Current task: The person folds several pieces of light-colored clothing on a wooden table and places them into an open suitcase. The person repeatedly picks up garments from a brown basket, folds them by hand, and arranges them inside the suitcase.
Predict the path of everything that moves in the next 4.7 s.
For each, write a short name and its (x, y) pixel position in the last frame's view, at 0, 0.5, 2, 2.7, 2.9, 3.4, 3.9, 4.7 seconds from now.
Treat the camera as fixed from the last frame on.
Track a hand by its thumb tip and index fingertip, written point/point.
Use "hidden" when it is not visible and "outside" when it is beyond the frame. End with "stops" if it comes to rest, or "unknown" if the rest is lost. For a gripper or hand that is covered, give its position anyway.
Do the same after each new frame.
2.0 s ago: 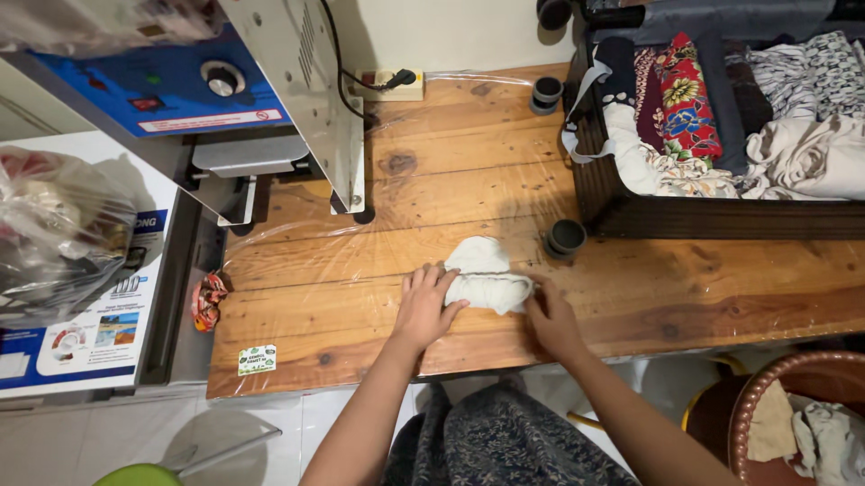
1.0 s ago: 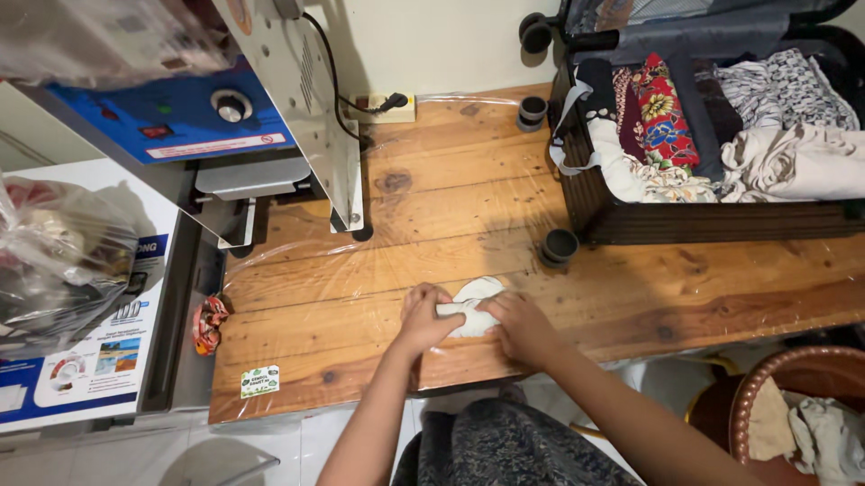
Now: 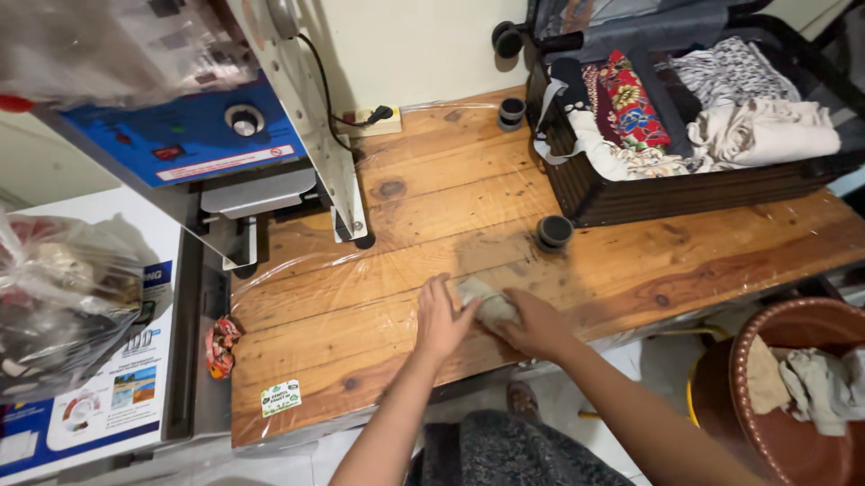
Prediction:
cream-white garment: (487, 302) (577, 228) (617, 139) (617, 132) (623, 129) (626, 139) stops
left hand: (475, 300)/(448, 275) (545, 253)/(532, 219) (632, 160)/(622, 127) (631, 161)/(621, 130) (632, 164)/(614, 134) (622, 245)/(617, 192) (654, 334)/(648, 284) (818, 429)/(808, 380)
right hand: (498, 324)/(505, 290) (585, 228)/(593, 192) (626, 163)/(628, 133) (629, 161)/(635, 126) (640, 163)/(637, 136) (639, 206)/(652, 168) (667, 319)/(685, 279) (852, 443)/outside

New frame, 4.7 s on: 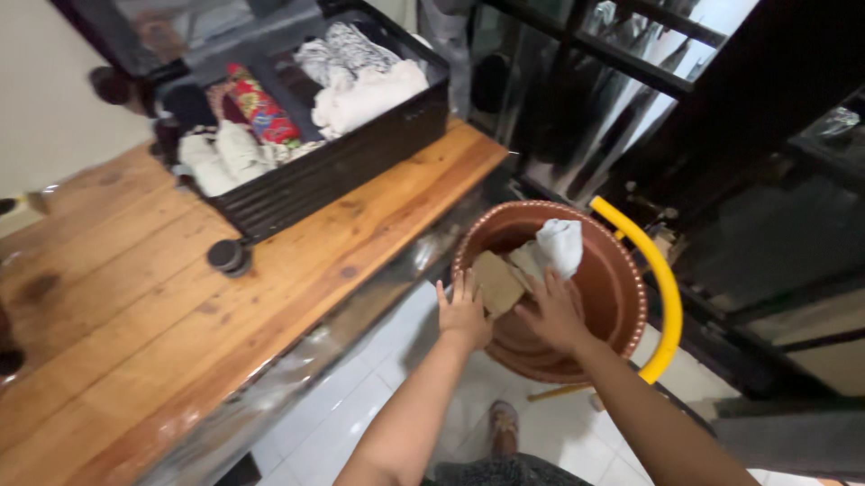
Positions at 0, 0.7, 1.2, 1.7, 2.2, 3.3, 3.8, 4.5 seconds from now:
pale blue underwear: (558, 247) (558, 247) (563, 235) (536, 266) (469, 264) (220, 385) (163, 352) (83, 267)
left hand: (492, 315)/(477, 280) (537, 294)/(515, 274) (533, 291)/(513, 270) (550, 267)/(515, 240) (475, 296)/(445, 276) (130, 413)/(117, 401) outside outside
right hand: (519, 311)/(531, 273) (551, 272)/(552, 256) (554, 267)/(559, 249) (558, 259)/(552, 246) (492, 255)/(484, 239) (200, 364)/(173, 357) (182, 289)/(169, 284) (149, 197)/(131, 185)

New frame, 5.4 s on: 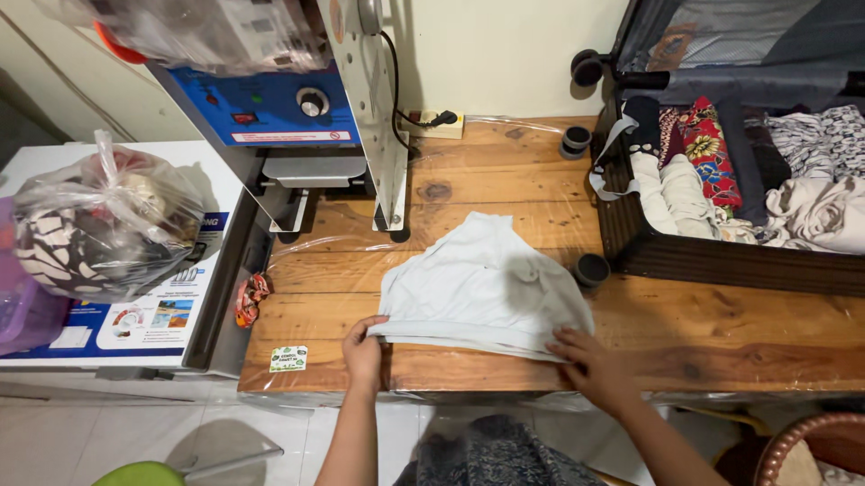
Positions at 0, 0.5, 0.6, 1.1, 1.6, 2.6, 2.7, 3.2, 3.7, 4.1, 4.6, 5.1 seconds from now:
pale blue underwear: (484, 294) (484, 287) (486, 283) (492, 328) (482, 309) (494, 341) (494, 343) (495, 345) (492, 324) stops
left hand: (376, 342)/(386, 320) (385, 324)/(388, 315) (390, 310)/(394, 303) (418, 315)/(403, 311) (412, 280)/(393, 270) (473, 343)/(470, 321) (472, 345)/(468, 325) (476, 335)/(473, 312) (487, 329)/(476, 309) (451, 363)/(455, 311) (432, 359)/(438, 327) (464, 377)/(447, 309)
right hand: (566, 366)/(552, 346) (584, 323)/(583, 322) (588, 310)/(588, 308) (595, 306)/(589, 300) (551, 277)/(557, 256) (511, 335)/(498, 314) (514, 337)/(502, 315) (513, 320)/(513, 310) (505, 308)/(508, 293) (519, 367)/(512, 315) (538, 351)/(510, 324) (542, 345)/(541, 309)

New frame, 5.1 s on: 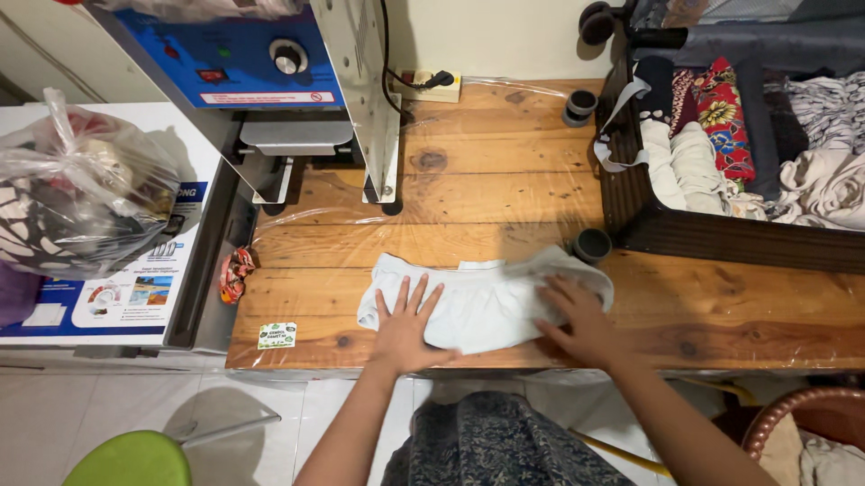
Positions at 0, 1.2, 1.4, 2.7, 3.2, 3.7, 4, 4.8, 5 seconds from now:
pale blue underwear: (484, 305) (513, 250) (486, 250) (483, 247) stops
left hand: (456, 357)/(440, 286) (481, 259)/(502, 258) (461, 262)/(467, 266) (479, 330)/(476, 308) (479, 337)/(477, 320) (473, 330)/(478, 320) (471, 331)/(477, 317) (463, 331)/(471, 315) (466, 322)/(471, 315)
right hand: (539, 324)/(538, 287) (555, 189)/(564, 158) (515, 253)/(523, 211) (523, 315)/(531, 310) (521, 341)/(515, 325) (519, 340)/(511, 322) (521, 340)/(513, 325) (511, 309)/(512, 309) (511, 308)/(512, 307)

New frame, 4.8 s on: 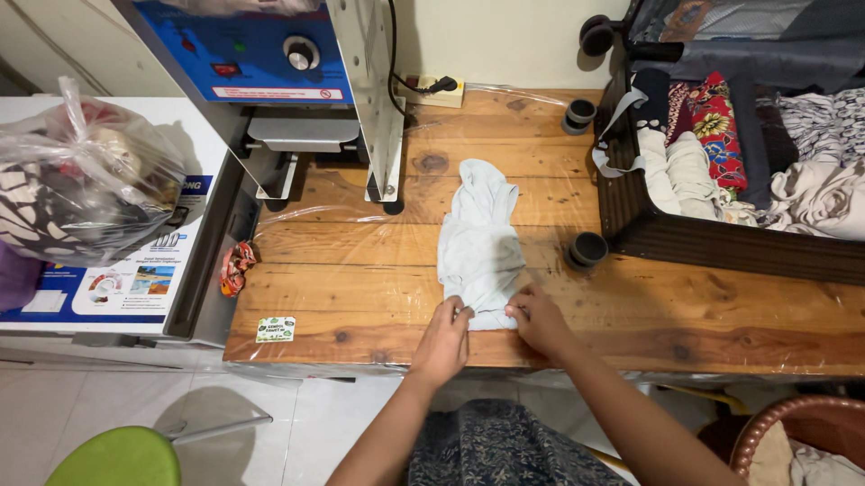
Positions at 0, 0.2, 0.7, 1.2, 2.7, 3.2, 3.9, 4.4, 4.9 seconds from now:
pale blue underwear: (480, 247) (481, 246) (479, 242) (477, 242) (498, 246) (492, 256) stops
left hand: (462, 328)/(471, 313) (465, 320)/(471, 313) (468, 314)/(467, 305) (456, 322)/(459, 303) (462, 333)/(479, 301) (472, 336)/(489, 312) (470, 299)/(477, 298) (468, 321)/(491, 298) (482, 317)/(480, 298)
right hand: (509, 309)/(510, 309) (509, 308)/(510, 308) (505, 331)/(502, 319) (504, 317)/(500, 308) (501, 338)/(501, 314) (513, 326)/(509, 314) (522, 312)/(532, 296) (527, 305)/(535, 297) (529, 301)/(536, 299)

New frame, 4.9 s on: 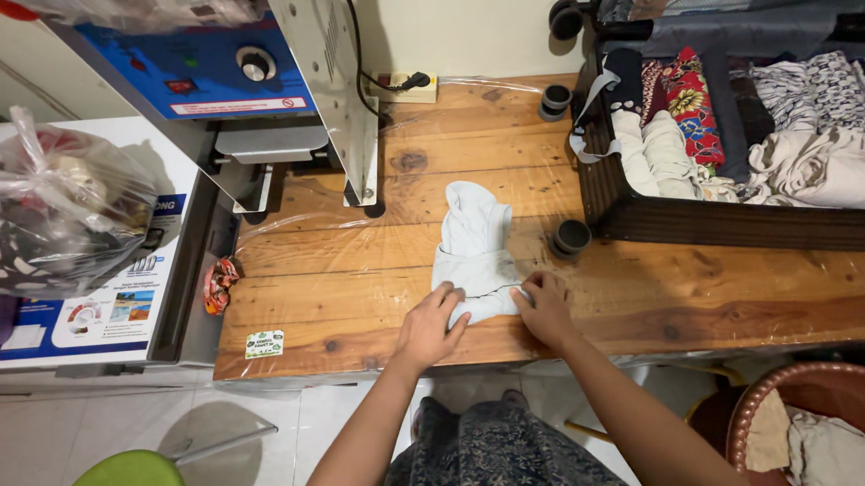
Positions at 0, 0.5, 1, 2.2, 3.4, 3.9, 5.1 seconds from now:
pale blue underwear: (476, 257) (473, 254) (462, 257) (468, 248) (460, 272) (467, 292) (473, 266)
left hand: (465, 315)/(462, 297) (459, 300)/(456, 296) (467, 305)/(453, 299) (467, 296)/(463, 281) (489, 325)/(486, 302) (459, 247)/(448, 224) (460, 317)/(460, 288)
right hand: (513, 295)/(521, 293) (502, 307)/(511, 288) (501, 320)/(487, 306) (497, 281)/(502, 265) (494, 327)/(492, 302) (496, 328)/(488, 303) (480, 306)/(485, 289)

